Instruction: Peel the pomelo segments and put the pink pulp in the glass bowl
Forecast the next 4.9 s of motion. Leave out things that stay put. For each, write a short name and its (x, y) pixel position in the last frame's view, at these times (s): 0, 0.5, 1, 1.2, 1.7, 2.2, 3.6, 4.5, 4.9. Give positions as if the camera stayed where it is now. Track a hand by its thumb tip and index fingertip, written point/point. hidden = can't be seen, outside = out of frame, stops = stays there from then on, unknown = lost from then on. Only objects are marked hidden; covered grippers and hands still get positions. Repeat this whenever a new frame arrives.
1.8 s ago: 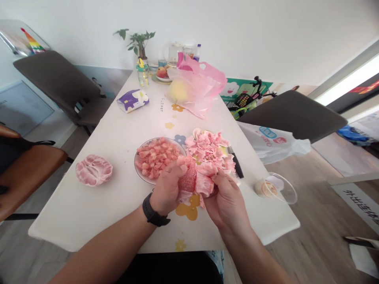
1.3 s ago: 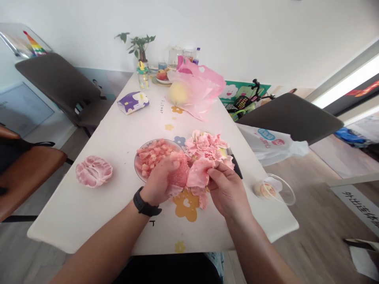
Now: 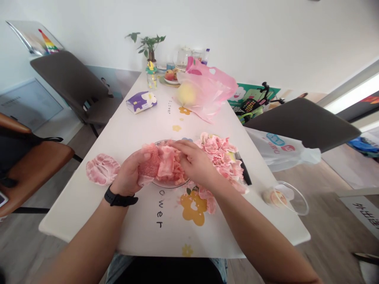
pink pomelo segment: (152, 163) (153, 162) (158, 166) (148, 163) (160, 170) (172, 175) (189, 176) (184, 177) (179, 177)
large pale pink pomelo membrane: (168, 162) (170, 165) (179, 176) (201, 178) (233, 161) hidden hidden hidden hidden
left hand: (152, 153)/(160, 151) (153, 150)/(160, 150) (155, 151)/(161, 152) (149, 147)/(157, 149) (161, 156)/(170, 152) (176, 161)/(178, 162) (196, 176)/(195, 177) (192, 181)/(184, 176) (186, 171)/(183, 168)
right hand: (181, 153)/(167, 146) (170, 155)/(170, 152) (183, 176)/(187, 177) (203, 175)/(206, 174) (235, 161)/(230, 156) (219, 161)/(216, 165) (192, 171)/(190, 170) (190, 172)/(192, 179) (185, 168)/(188, 173)

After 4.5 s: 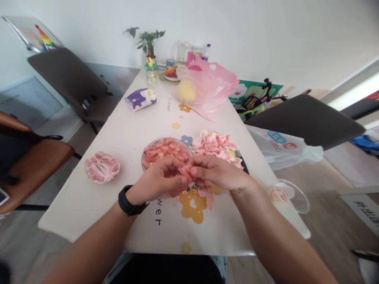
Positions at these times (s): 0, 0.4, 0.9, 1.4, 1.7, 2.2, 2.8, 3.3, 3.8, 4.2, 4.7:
pink pomelo segment: (182, 175) (177, 175) (175, 179) (166, 174) (156, 163) (165, 163) (170, 169) (167, 166) (161, 166) (166, 162) (171, 167)
left hand: (190, 179)/(183, 174) (185, 168)/(182, 166) (181, 172)/(179, 165) (172, 166)/(173, 160) (158, 150)/(160, 147) (172, 156)/(169, 152) (177, 165)/(175, 163) (173, 158)/(170, 154) (174, 160)/(168, 157) (176, 161)/(170, 159) (185, 172)/(172, 163)
right hand: (188, 170)/(190, 177) (184, 166)/(186, 171) (185, 173)/(189, 175) (193, 159)/(184, 161) (184, 151)/(179, 149) (170, 149)/(165, 146) (177, 156)/(176, 158) (179, 145)/(178, 147) (188, 140)/(186, 138) (176, 150)/(171, 143) (180, 166)/(178, 166)

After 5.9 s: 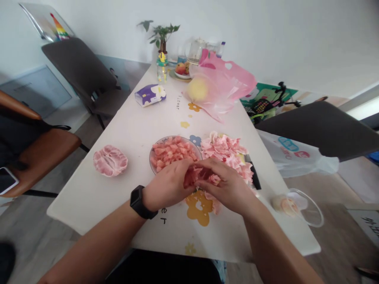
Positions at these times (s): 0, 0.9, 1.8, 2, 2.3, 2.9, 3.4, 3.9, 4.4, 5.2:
pink pomelo segment: (192, 177) (182, 171) (184, 169) (183, 168) (183, 168) (185, 169) (183, 173) (172, 168) (166, 164) (186, 168)
left hand: (193, 182)/(194, 167) (195, 171)/(194, 168) (190, 162)/(188, 170) (186, 161)/(186, 168) (189, 166)/(188, 162) (195, 169)/(196, 159) (189, 158)/(192, 163) (177, 148)/(179, 153) (174, 147)/(176, 144) (190, 164)/(195, 165)
right hand: (195, 180)/(190, 164) (214, 162)/(211, 161) (200, 154)/(195, 150) (195, 158)/(187, 157) (192, 162)/(190, 156) (196, 168)/(194, 170) (193, 168)/(192, 170) (195, 170)/(197, 166) (201, 161)/(204, 156) (193, 165)/(195, 163)

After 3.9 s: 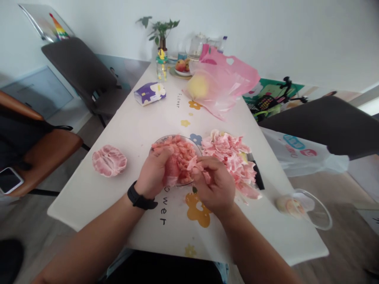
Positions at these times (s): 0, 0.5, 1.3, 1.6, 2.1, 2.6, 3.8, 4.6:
pink pomelo segment: (171, 169) (165, 164) (185, 168) (185, 171) (178, 172) (173, 171) hidden (195, 173)
left hand: (176, 148)/(178, 153) (173, 147)/(176, 144) (189, 165)/(195, 166) (188, 163)/(191, 167) (182, 154)/(182, 157) (178, 151)/(177, 153) (208, 190)/(203, 194) (195, 172)/(199, 170)
right hand: (195, 171)/(196, 167) (201, 161)/(204, 156) (192, 165)/(195, 163) (190, 165)/(196, 167) (197, 164)/(200, 166) (207, 163)/(209, 160) (212, 162)/(212, 157) (201, 168)/(199, 166)

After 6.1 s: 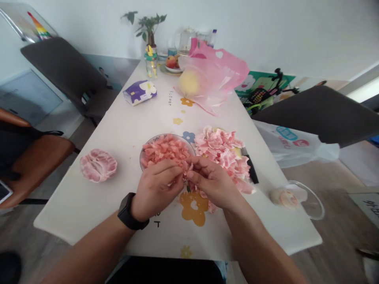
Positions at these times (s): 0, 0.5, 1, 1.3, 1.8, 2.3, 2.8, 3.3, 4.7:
pink pomelo segment: (184, 173) (181, 172) (176, 175) (176, 174) (178, 174) (158, 172) (154, 172) (159, 171) (158, 166)
left hand: (180, 172)/(185, 175) (178, 168)/(180, 173) (176, 170)/(180, 174) (174, 167)/(176, 172) (178, 169)/(177, 173) (161, 153)/(159, 158) (157, 149)/(155, 156) (165, 150)/(163, 152) (160, 147)/(158, 150)
right hand: (184, 171)/(182, 167) (184, 173)/(183, 168) (181, 171)/(186, 174) (182, 170)/(188, 171) (184, 164)/(187, 173) (197, 154)/(200, 161) (184, 152)/(177, 142) (165, 159)/(158, 152) (170, 149)/(166, 141)

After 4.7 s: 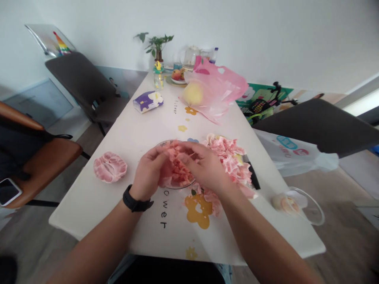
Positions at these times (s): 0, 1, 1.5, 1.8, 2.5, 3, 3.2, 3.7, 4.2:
pink pomelo segment: (167, 168) (169, 174) (183, 163) (188, 161) (184, 163) (182, 161) (181, 161) (181, 161) (177, 160)
left hand: (169, 151)/(167, 154) (163, 145)/(173, 156) (161, 147)/(167, 147) (157, 144)/(163, 141) (184, 162)/(183, 148) (184, 164)/(178, 154) (180, 159)/(175, 154) (180, 159)/(177, 145) (174, 153)/(168, 153)
right hand: (179, 153)/(174, 146) (175, 182)/(178, 164) (186, 163)/(185, 157) (190, 160)/(189, 156) (195, 160)/(192, 157) (197, 159)/(198, 166) (203, 154)/(203, 161) (215, 156)/(214, 165) (197, 165)/(195, 174)

